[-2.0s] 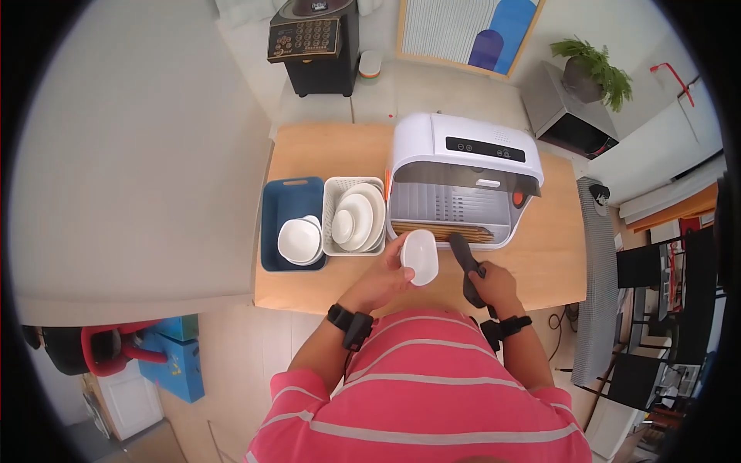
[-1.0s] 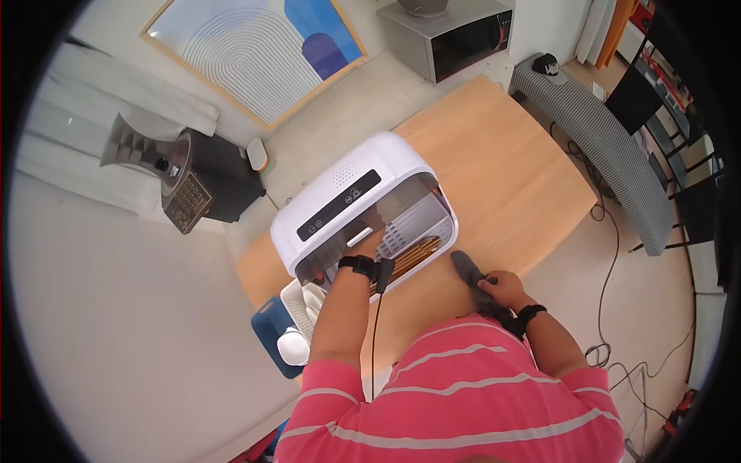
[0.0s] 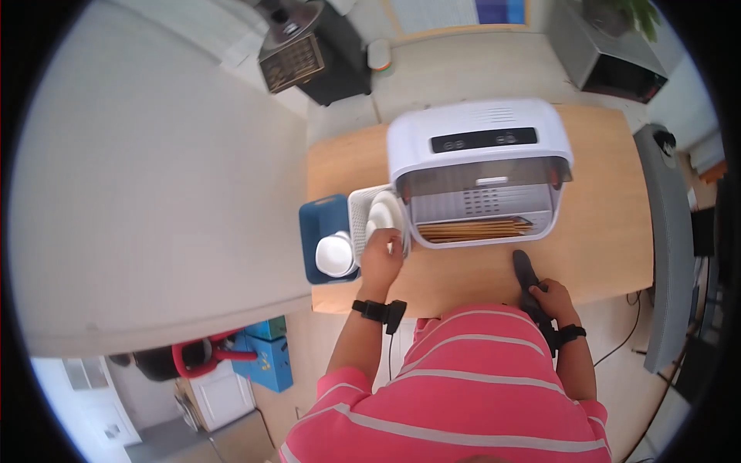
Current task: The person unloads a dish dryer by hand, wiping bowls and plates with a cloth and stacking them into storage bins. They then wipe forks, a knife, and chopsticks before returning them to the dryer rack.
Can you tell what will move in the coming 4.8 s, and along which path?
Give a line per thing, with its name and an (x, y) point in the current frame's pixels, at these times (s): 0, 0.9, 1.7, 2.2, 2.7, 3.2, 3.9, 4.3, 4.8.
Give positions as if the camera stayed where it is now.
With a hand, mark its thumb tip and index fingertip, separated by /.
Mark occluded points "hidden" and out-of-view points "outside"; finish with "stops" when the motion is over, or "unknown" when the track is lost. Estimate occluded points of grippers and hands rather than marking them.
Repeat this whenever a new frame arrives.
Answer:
dark gray cloth: (528, 284) (474, 283) (416, 270) (419, 283) (435, 267) (508, 290) (541, 293) stops
small squarish white dish: (333, 256) (327, 252) (424, 282) (419, 294) (413, 264) (461, 236) hidden hidden hidden
left hand: (397, 241)/(396, 232) (313, 258)/(307, 254) (388, 254)/(431, 248) (379, 269)/(430, 254) (398, 303)/(419, 244) (467, 262)/(462, 227) (516, 175)/(505, 161) (518, 169)/(505, 157) (410, 231)/(411, 227)
right hand: (531, 290)/(539, 289) (487, 287)/(496, 276) (423, 278)/(412, 253) (433, 287)/(417, 261) (435, 273)/(437, 249) (505, 289)/(512, 285) (542, 287)/(547, 286) (541, 287)/(546, 287) (536, 286)/(540, 282)

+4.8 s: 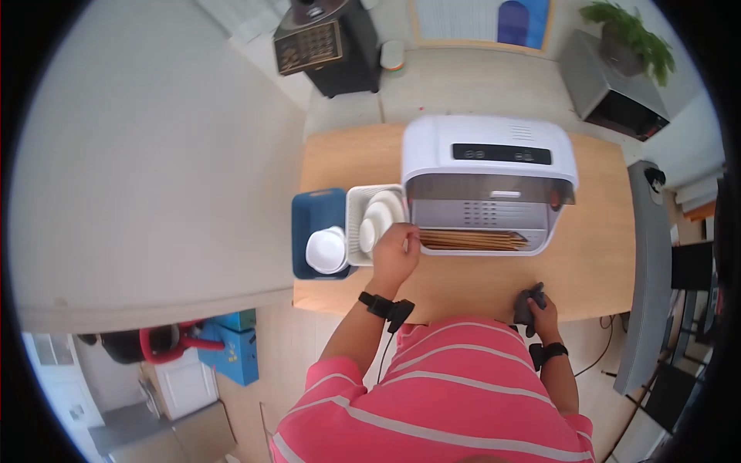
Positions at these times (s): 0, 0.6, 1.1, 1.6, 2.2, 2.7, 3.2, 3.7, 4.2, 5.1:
dark gray cloth: (528, 308) (527, 306) (451, 281) (430, 279) (437, 264) (423, 293) (518, 299) (536, 300) stops
small squarish white dish: (325, 250) (324, 249) (399, 266) (418, 288) (425, 278) (414, 259) (451, 265) hidden hidden hidden
left hand: (413, 234)/(415, 230) (313, 248)/(302, 247) (381, 271)/(390, 250) (398, 291)/(429, 257) (407, 291)/(432, 247) (396, 286)/(416, 243) (456, 290)/(449, 247) (507, 186)/(502, 173) (507, 190)/(501, 169) (319, 253)/(302, 245)
right hand: (523, 301)/(527, 297) (527, 300)/(532, 297) (453, 293)/(462, 249) (437, 280)/(435, 264) (436, 258)/(449, 243) (416, 287)/(428, 271) (516, 297)/(521, 291) (545, 290)/(546, 295) (545, 290)/(543, 293) (543, 284)/(539, 288)

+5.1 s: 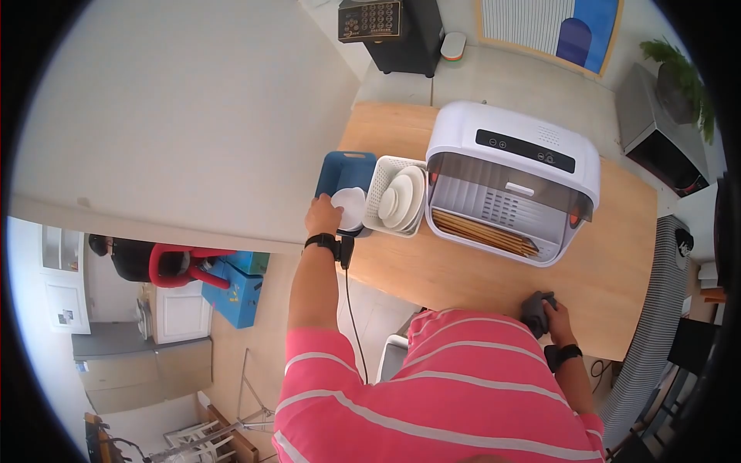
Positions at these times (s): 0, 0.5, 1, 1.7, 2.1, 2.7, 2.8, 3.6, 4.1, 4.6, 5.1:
dark gray cloth: (536, 311) (531, 313) (501, 261) (499, 250) (506, 280) (528, 286) (529, 294) (543, 308) (542, 307) (547, 305) (549, 302)
white bowl with spout: (348, 208) (343, 207) (433, 250) (493, 286) (494, 262) (501, 250) (520, 243) (554, 226) (549, 226) (538, 218) (538, 218)
left hand: (338, 209)/(325, 198) (323, 207)/(317, 202) (415, 257)/(424, 236) (473, 264)/(498, 252) (482, 282)/(494, 243) (505, 284)/(501, 236) (512, 272)/(518, 225) (549, 242)/(560, 210) (540, 234)/(548, 211) (449, 263)/(452, 260) (441, 270)/(441, 271)
right hand: (544, 301)/(539, 305) (533, 317)/(534, 306) (510, 283)/(519, 259) (496, 270)/(507, 246) (488, 284)/(487, 277) (526, 295)/(533, 287) (526, 301)/(534, 294) (540, 314)/(546, 313) (539, 314)/(546, 312) (549, 303)/(547, 307) (555, 294)/(550, 297)

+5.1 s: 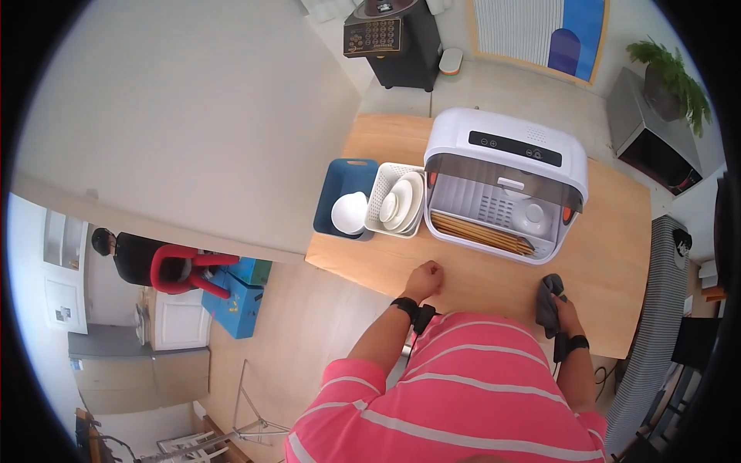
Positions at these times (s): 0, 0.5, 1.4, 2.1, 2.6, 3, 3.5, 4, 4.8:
dark gray cloth: (548, 302) (547, 304) (537, 307) (499, 272) (520, 244) (517, 265) (527, 259) (545, 299) (547, 296)
white bowl with spout: (350, 213) (350, 211) (340, 204) (505, 304) (508, 278) (503, 272) (508, 277) (530, 220) (552, 221)
left hand: (440, 271)/(440, 273) (339, 206)/(327, 196) (322, 215)/(317, 209) (480, 262)/(513, 277) (502, 281)/(510, 246) (504, 281)/(513, 248) (510, 276)/(514, 255) (525, 248)/(521, 200) (535, 238)/(544, 204)
right hand: (553, 294)/(548, 297) (553, 295)/(548, 300) (540, 302)/(540, 305) (501, 298)/(511, 261) (514, 262)/(534, 255) (509, 294)/(522, 285) (513, 264)/(524, 261) (552, 305)/(552, 311) (559, 300)/(555, 310)

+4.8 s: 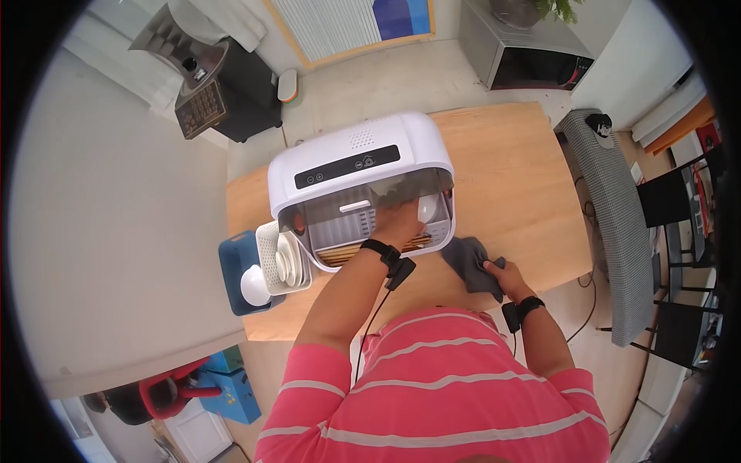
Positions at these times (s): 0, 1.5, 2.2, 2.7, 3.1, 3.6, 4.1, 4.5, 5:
dark gray cloth: (472, 265) (473, 265) (427, 287) (353, 267) (370, 286) (373, 294) (398, 306) (433, 255) (480, 269)
white bowl with spout: (427, 207) (412, 207) (412, 207) (412, 207) (412, 207) (412, 207) (412, 207) (412, 207) hidden
white bowl with spout: (256, 286) (256, 283) (241, 286) (333, 282) (396, 309) (396, 311) (387, 284) (398, 270) (429, 207)
left hand: (423, 228)/(417, 189) (255, 294)/(241, 295) (231, 299)/(226, 299) (326, 305)/(325, 279) (365, 306)/(390, 280) (348, 303)/(389, 277) (366, 320)/(386, 262) (411, 312)/(389, 243) (423, 234)/(416, 191)
right hand: (485, 264)/(488, 272) (485, 264)/(487, 269) (445, 303)/(448, 284) (393, 297)/(378, 271) (391, 304)/(373, 297) (384, 302)/(372, 294) (380, 312)/(390, 297) (423, 258)/(431, 247) (484, 269)/(495, 260)

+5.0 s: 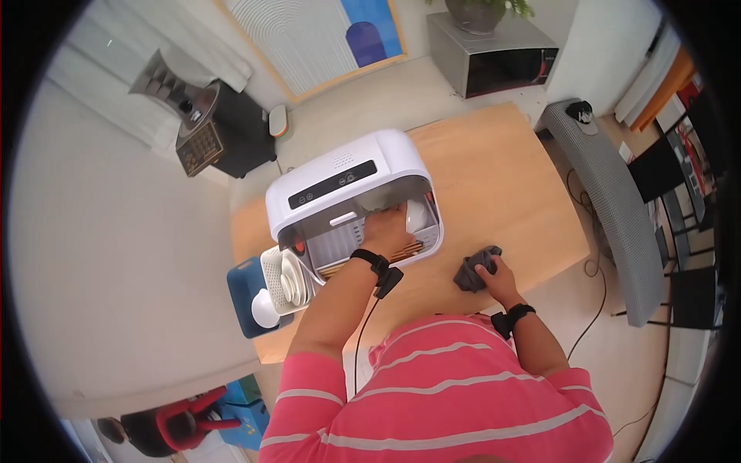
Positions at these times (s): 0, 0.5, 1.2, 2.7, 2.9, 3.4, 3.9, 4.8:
dark gray cloth: (475, 269) (476, 266) (476, 266) (425, 286) (398, 276) (388, 282) (401, 284) (396, 295)
white bowl with spout: (265, 308) (265, 308) (265, 308) (293, 310) (362, 292) (404, 308) (364, 280) (380, 283)
left hand: (412, 241)/(401, 202) (420, 234)/(405, 202) (369, 268)/(365, 262) (288, 324)/(288, 304) (347, 308)/(358, 282) (375, 283)/(403, 279) (339, 284)/(352, 257) (370, 296)/(383, 257)
right hand: (478, 267)/(488, 258) (479, 263)/(488, 259) (478, 260)/(487, 257) (434, 298)/(442, 284) (416, 291)/(409, 270) (405, 303)/(392, 290) (393, 295)/(398, 275) (406, 315)/(398, 299)

